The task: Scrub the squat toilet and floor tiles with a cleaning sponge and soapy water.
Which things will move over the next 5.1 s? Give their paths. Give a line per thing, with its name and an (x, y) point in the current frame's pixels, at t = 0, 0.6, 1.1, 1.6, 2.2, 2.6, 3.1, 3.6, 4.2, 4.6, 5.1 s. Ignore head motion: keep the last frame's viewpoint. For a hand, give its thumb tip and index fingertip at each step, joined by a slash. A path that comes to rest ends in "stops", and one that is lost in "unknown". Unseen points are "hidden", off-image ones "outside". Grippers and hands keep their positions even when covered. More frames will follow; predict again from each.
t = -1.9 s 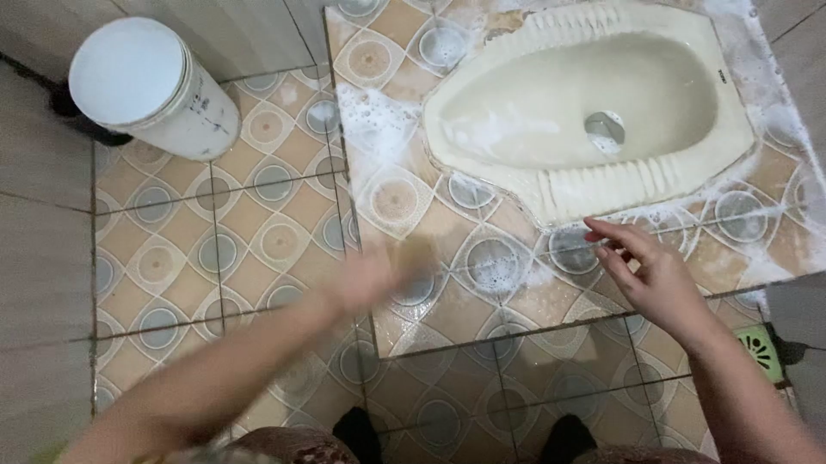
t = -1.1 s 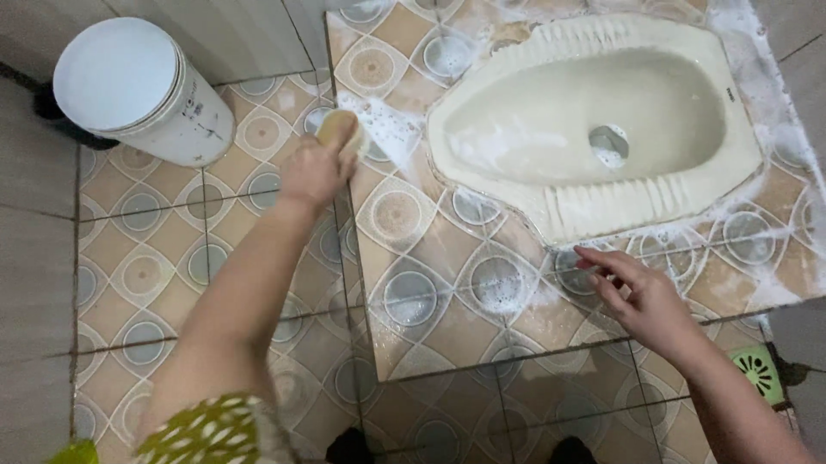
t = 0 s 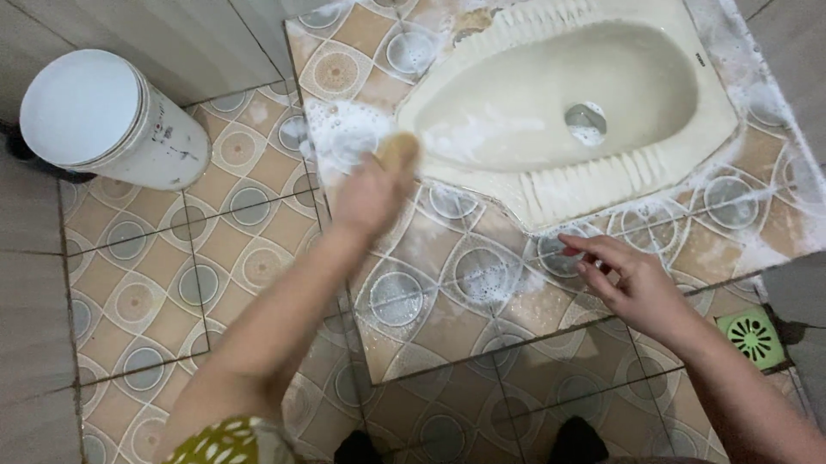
yellow-tan oval scrub brush: (398, 153) (485, 278) (449, 254) (429, 274) (404, 310) (410, 301) (411, 257) (369, 299) (411, 328) (471, 300) (517, 268)
left hand: (408, 179)/(401, 150) (464, 275)/(484, 263) (442, 279)/(471, 247) (434, 292)/(428, 271) (411, 341)/(388, 317) (411, 335)/(429, 298) (420, 281)/(415, 238) (370, 204)/(382, 193) (411, 198)/(423, 188) (412, 201)/(424, 194) (409, 206)/(422, 195)
right hand: (575, 269)/(558, 237) (577, 270)/(558, 240) (574, 275)/(559, 245) (570, 274)/(550, 243) (569, 269)/(542, 239) (557, 268)/(535, 242) (438, 285)/(433, 249) (372, 325)/(371, 282) (423, 348)/(435, 330) (470, 326)/(484, 287) (507, 294)/(530, 269)

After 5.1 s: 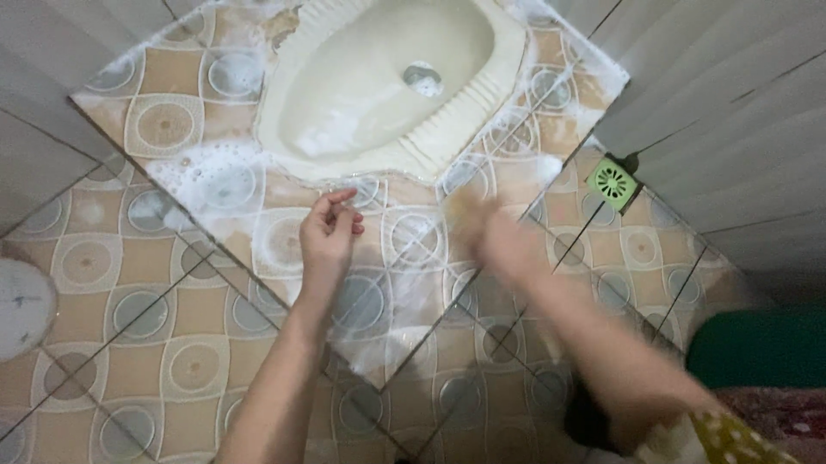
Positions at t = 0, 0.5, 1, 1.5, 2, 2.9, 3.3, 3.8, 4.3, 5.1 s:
yellow-tan oval scrub brush: (465, 211) (474, 217) (479, 223) (504, 188) (500, 179) (476, 141) (515, 116) (484, 129) (438, 140) (302, 168)
left hand: (350, 210)/(355, 195) (367, 209)/(374, 194) (369, 216)/(374, 199) (369, 211)/(375, 198) (383, 214)/(388, 199) (352, 208)/(359, 194) (357, 211)/(364, 197) (360, 216)/(367, 201) (325, 209)/(330, 195) (285, 218)/(287, 198)
right hand: (472, 236)/(474, 208) (489, 237)/(505, 222) (487, 238)/(502, 230) (493, 213)/(523, 184) (502, 203)/(513, 172) (463, 167)/(475, 129) (499, 137)/(511, 95) (466, 142)/(484, 109) (424, 152)/(439, 118) (300, 198)/(288, 156)

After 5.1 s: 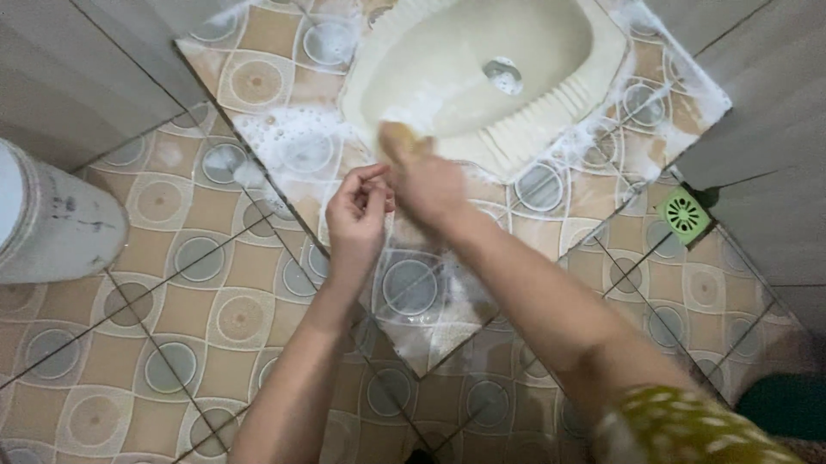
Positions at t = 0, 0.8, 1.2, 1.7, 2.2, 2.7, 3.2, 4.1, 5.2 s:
yellow-tan oval scrub brush: (400, 143) (541, 172) (438, 173) (347, 156) (439, 166) (457, 181) (361, 169) (303, 249) (483, 147)
left hand: (385, 190)/(389, 171) (371, 191)/(377, 174) (369, 192)/(373, 174) (373, 190)/(378, 171) (359, 188)/(362, 170) (337, 190)/(342, 170) (291, 188)/(294, 168) (220, 214)/(217, 193) (291, 196)/(295, 179)
right hand: (393, 174)/(389, 130) (526, 203)/(516, 159) (440, 206)/(420, 170) (361, 196)/(330, 152) (436, 201)/(417, 161) (445, 214)/(436, 169) (353, 210)/(339, 168) (317, 264)/(313, 227) (467, 172)/(476, 125)

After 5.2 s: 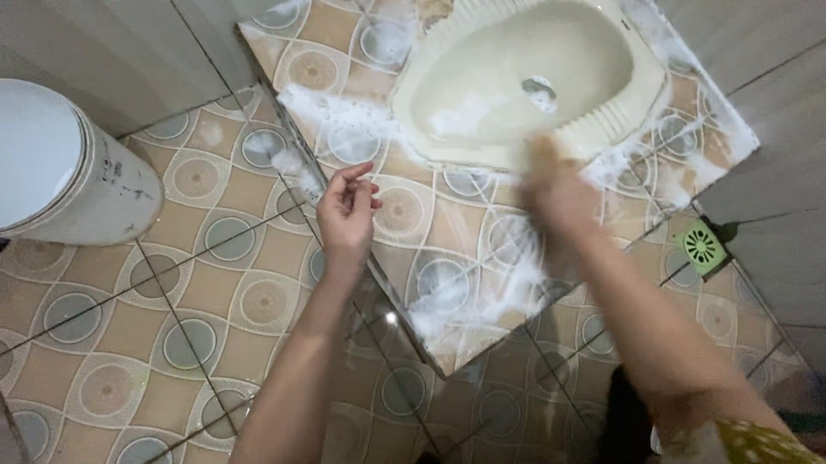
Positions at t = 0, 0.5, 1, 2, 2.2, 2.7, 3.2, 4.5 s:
yellow-tan oval scrub brush: (543, 157) (486, 190) (574, 210) (805, 95) (789, 63) (745, 76) (717, 58) (740, 50)
left hand: (366, 184)/(371, 169) (406, 174)/(409, 156) (525, 188)/(532, 176) (677, 177)/(681, 173) (679, 174)/(682, 168) (692, 168)/(695, 160) (670, 170)/(669, 165) (649, 168)/(648, 156)
right hand: (525, 179)/(538, 136) (467, 213)/(467, 172) (579, 224)/(584, 187) (779, 111)/(786, 82) (765, 78)/(776, 47) (735, 86)/(729, 67) (709, 77)/(696, 51) (721, 66)/(730, 36)

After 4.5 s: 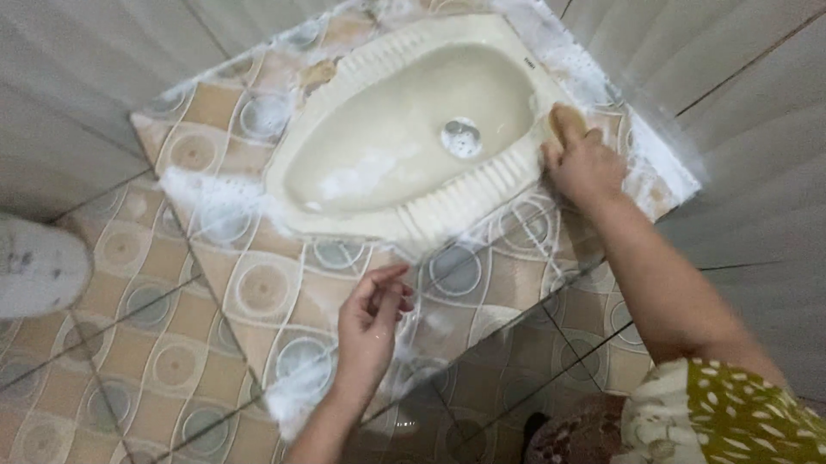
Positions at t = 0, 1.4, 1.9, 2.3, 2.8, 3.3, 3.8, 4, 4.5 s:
yellow-tan oval scrub brush: (568, 126) (584, 295) (613, 287) (644, 253) (684, 224) (666, 237) (667, 241) (559, 302) (562, 300)
left hand: (400, 295)/(407, 277) (415, 310)/(426, 297) (489, 308)/(498, 295) (524, 311)/(531, 299) (532, 299)/(539, 289) (534, 297)/(541, 287) (536, 297)/(543, 287) (526, 296)/(533, 286) (535, 299)/(542, 289)
right hand: (545, 147)/(562, 109) (562, 305)/(614, 301) (612, 284)/(649, 281) (657, 242)/(677, 239) (692, 220)/(707, 221) (680, 224)/(701, 228) (674, 231)/(689, 239) (576, 289)/(587, 291) (582, 280)/(604, 281)

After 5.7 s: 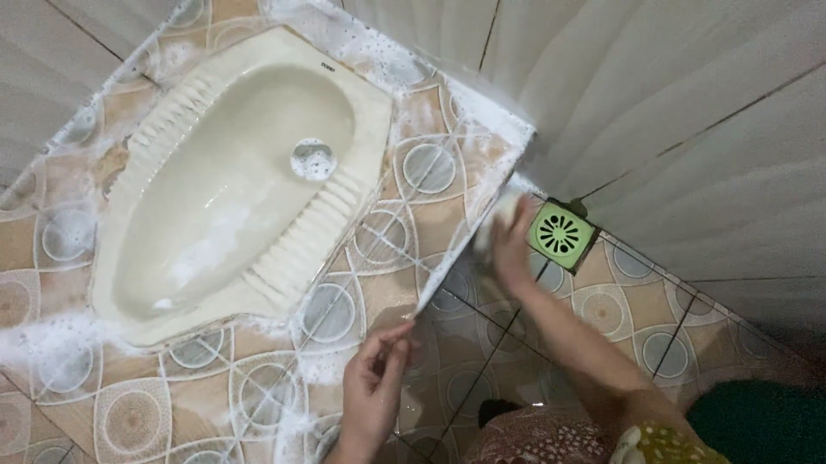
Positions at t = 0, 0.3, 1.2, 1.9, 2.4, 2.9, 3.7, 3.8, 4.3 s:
yellow-tan oval scrub brush: (505, 222) (542, 155) (528, 187) (496, 244) (508, 225) (523, 212) (542, 183) (527, 192) (495, 247)
left hand: (401, 346)/(410, 327) (409, 345)/(416, 328) (423, 330)/(432, 311) (410, 324)/(417, 306) (399, 312)/(405, 294) (406, 325)/(416, 306) (403, 327)/(415, 304) (407, 321)/(415, 305) (323, 387)/(337, 366)
right hand: (500, 213)/(530, 193) (522, 168)/(568, 145) (508, 203)/(520, 174) (486, 256)/(495, 227) (496, 239)/(507, 211) (506, 228)/(517, 196) (528, 200)/(538, 167) (506, 208)/(527, 175) (480, 267)/(490, 232)

